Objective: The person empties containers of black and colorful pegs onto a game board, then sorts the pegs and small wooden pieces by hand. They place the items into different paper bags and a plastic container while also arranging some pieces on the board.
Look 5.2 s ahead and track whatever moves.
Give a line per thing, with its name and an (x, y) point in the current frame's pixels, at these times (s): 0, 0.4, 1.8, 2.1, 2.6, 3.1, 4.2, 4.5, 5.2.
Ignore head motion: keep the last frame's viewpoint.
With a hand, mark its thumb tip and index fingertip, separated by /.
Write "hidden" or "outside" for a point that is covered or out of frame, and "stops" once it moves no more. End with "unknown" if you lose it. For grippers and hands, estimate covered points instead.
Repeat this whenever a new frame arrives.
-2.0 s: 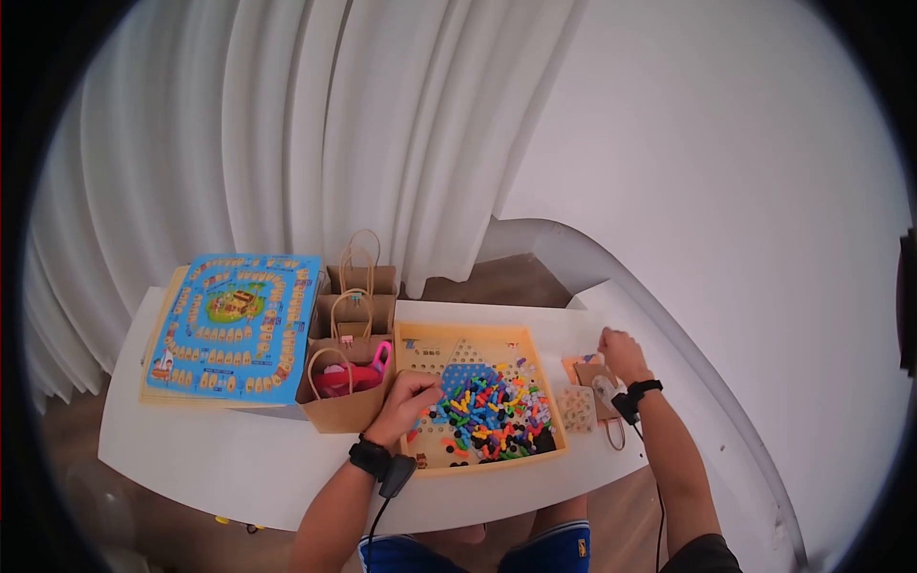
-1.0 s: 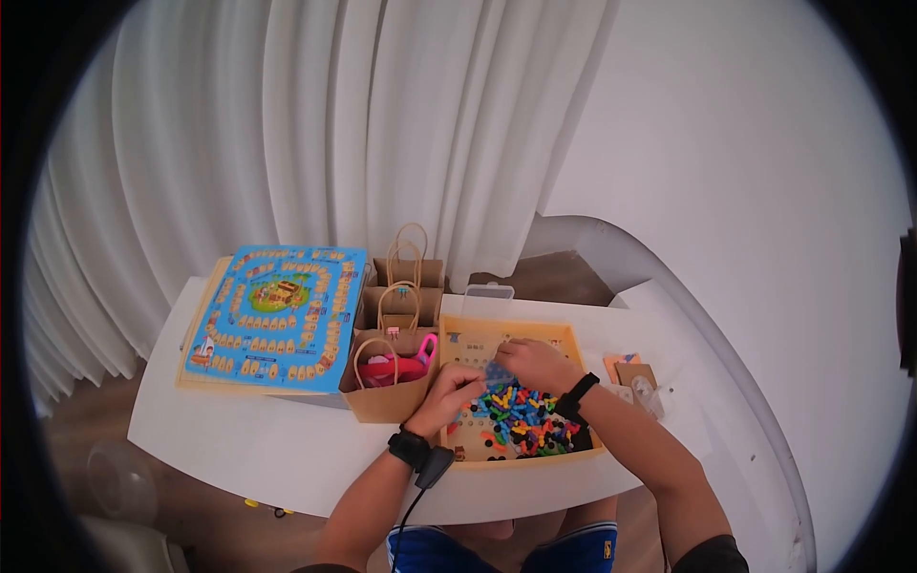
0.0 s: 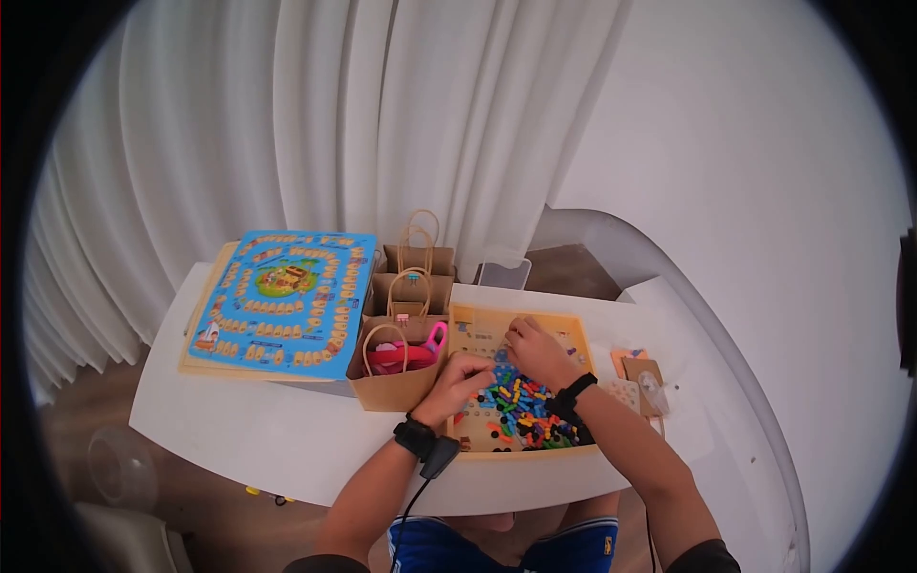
clear plastic box of round wooden pieces: (622, 397) (622, 397) (624, 406) (625, 407) (624, 401) (633, 387) stops
left hand: (493, 374)/(473, 383) (494, 376)/(476, 385) (493, 376)/(475, 385) (490, 378)/(472, 384) (490, 378)/(471, 384) (490, 378)/(472, 383) (497, 377)/(480, 382) (507, 392)/(506, 389) (500, 405)/(502, 397)
right hand: (511, 346)/(512, 341) (515, 366)/(515, 357) (614, 415)/(616, 385) (609, 436)/(615, 386) (621, 429)/(613, 374) (639, 414)/(621, 366) (615, 344)/(611, 345) stops

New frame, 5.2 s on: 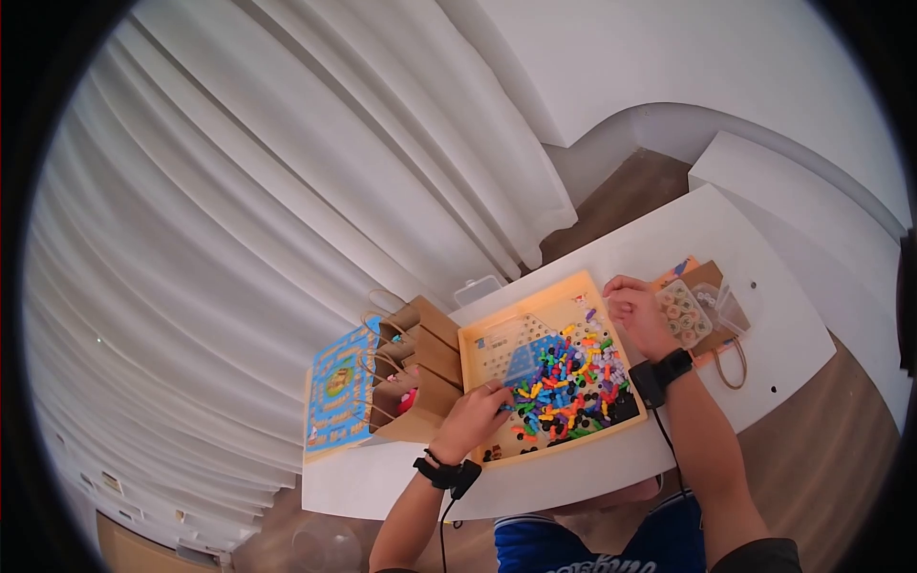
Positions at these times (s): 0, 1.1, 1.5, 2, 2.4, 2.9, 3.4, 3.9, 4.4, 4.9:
left hand: (507, 410)/(507, 403) (496, 372)/(496, 368) (485, 418)/(489, 419) (484, 416)/(489, 425) (601, 508)/(585, 496) (611, 512)/(594, 499) stops
right hand: (613, 295)/(609, 296) (614, 296)/(608, 297) (613, 297)/(607, 298) (610, 299)/(605, 299) (608, 303)/(601, 302) (595, 312)/(590, 308) (550, 381)/(539, 366) (541, 357)/(540, 349) (532, 355)/(527, 347) (563, 308)/(560, 310)

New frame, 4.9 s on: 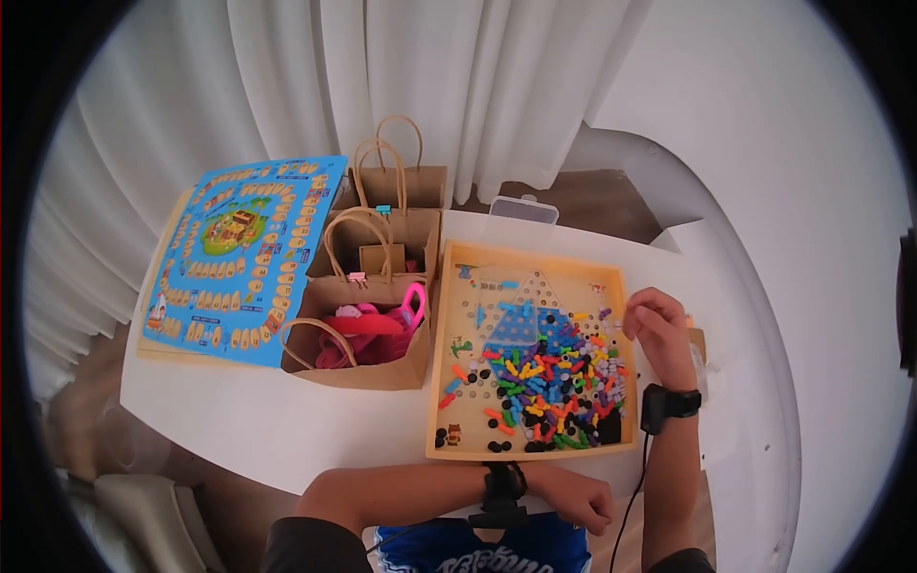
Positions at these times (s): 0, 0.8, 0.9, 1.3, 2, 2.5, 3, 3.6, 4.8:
left hand: (599, 533)/(576, 518) (475, 389)/(479, 381) (471, 388)/(475, 381) (468, 396)/(480, 383) (460, 400)/(465, 395) (508, 417)/(519, 408) (519, 426)/(534, 412) (528, 374)/(532, 359) (514, 366)/(485, 377)
right hand: (636, 310)/(628, 308) (658, 329)/(651, 338) (660, 330)/(652, 338) (660, 328)/(652, 335) (659, 330)/(652, 335) (658, 332)/(652, 335) (658, 328)/(651, 335) (657, 331)/(650, 336) (572, 385)/(567, 377)

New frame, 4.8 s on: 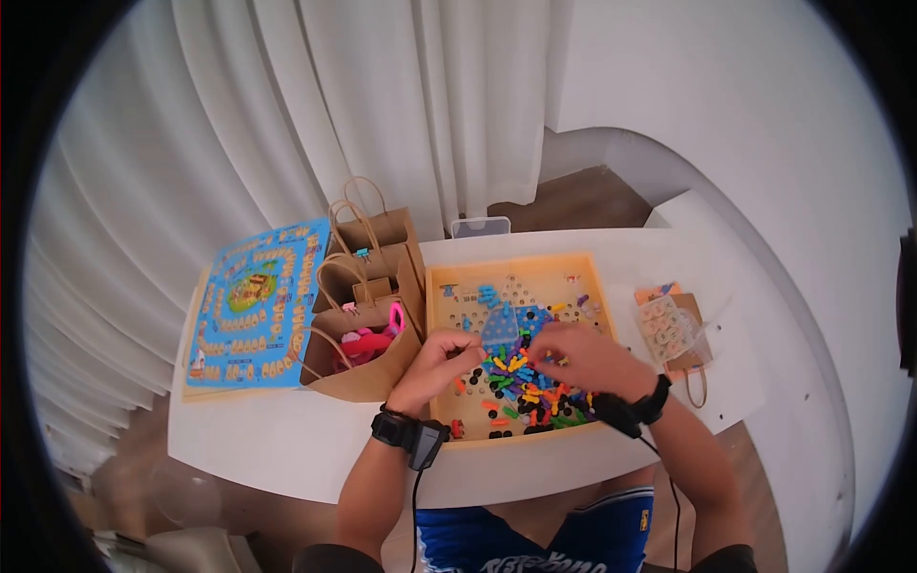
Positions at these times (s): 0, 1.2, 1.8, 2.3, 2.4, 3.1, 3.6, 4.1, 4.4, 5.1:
left hand: (484, 352)/(463, 365) (483, 368)/(456, 378) (492, 414)/(459, 409) (483, 357)/(459, 373) stops
right hand: (543, 361)/(539, 355) (519, 348)/(512, 314) (541, 419)/(544, 362) (554, 405)/(550, 381) (550, 411)/(546, 395) (538, 402)/(534, 393) (530, 388)/(523, 378) (520, 349)/(511, 333) (523, 413)/(515, 401) (525, 419)/(522, 408)

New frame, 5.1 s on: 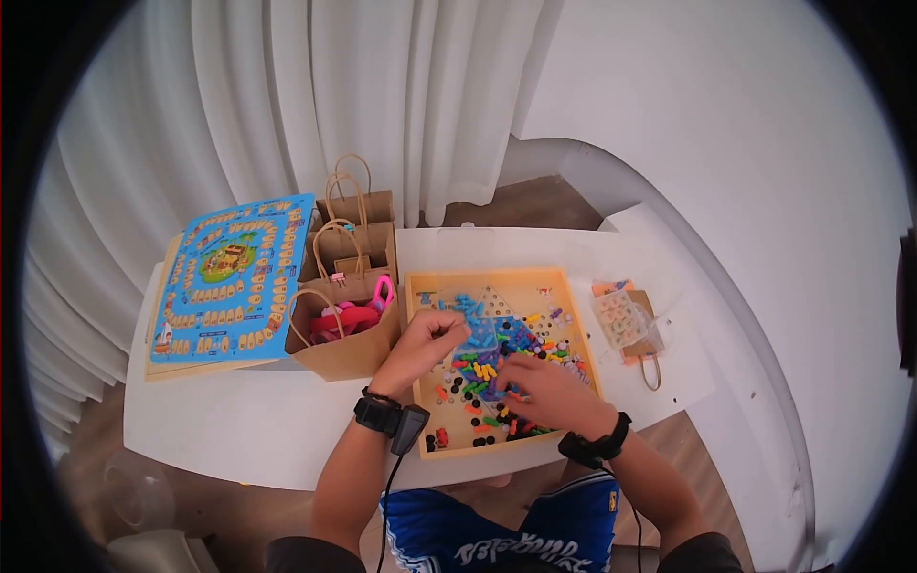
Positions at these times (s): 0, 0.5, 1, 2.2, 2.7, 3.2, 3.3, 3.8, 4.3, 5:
right hand: (509, 400)/(507, 389) (574, 368)/(570, 358) (538, 392)/(534, 381) (520, 350)/(518, 340) (524, 356)/(525, 348) (525, 376)/(520, 370) (524, 374)/(517, 365) (527, 356)/(517, 345) (531, 346)/(526, 335) (575, 370)/(573, 366)

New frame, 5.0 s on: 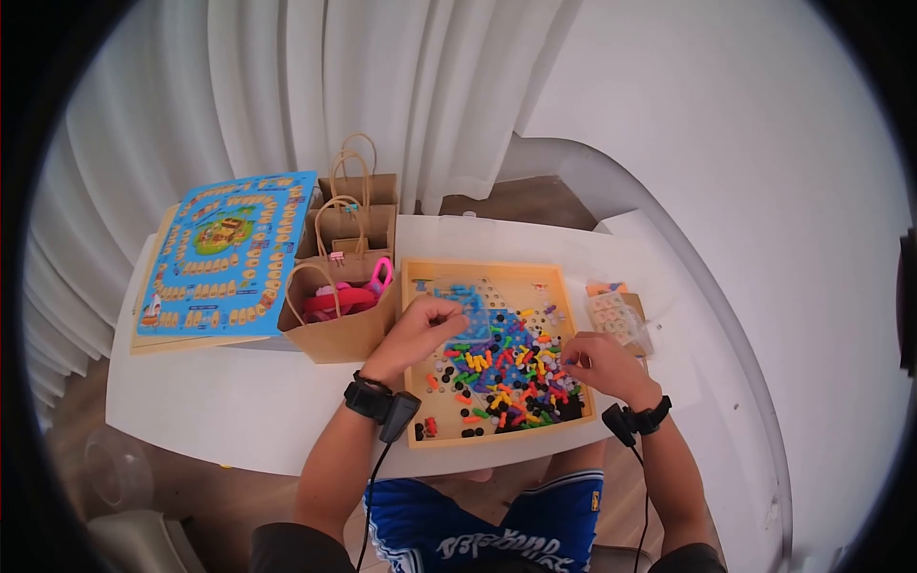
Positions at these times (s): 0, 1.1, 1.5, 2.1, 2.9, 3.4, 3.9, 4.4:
left hand: (466, 319)/(438, 334) (467, 320)/(439, 336) (466, 321)/(440, 336) (477, 329)/(465, 333) (493, 347)/(496, 334) (493, 416)/(503, 414) (487, 384)/(505, 379) (481, 381)/(492, 372)
right hand: (568, 367)/(567, 362) (514, 332)/(513, 326) (608, 316)/(603, 324) (597, 327)/(596, 337) stops

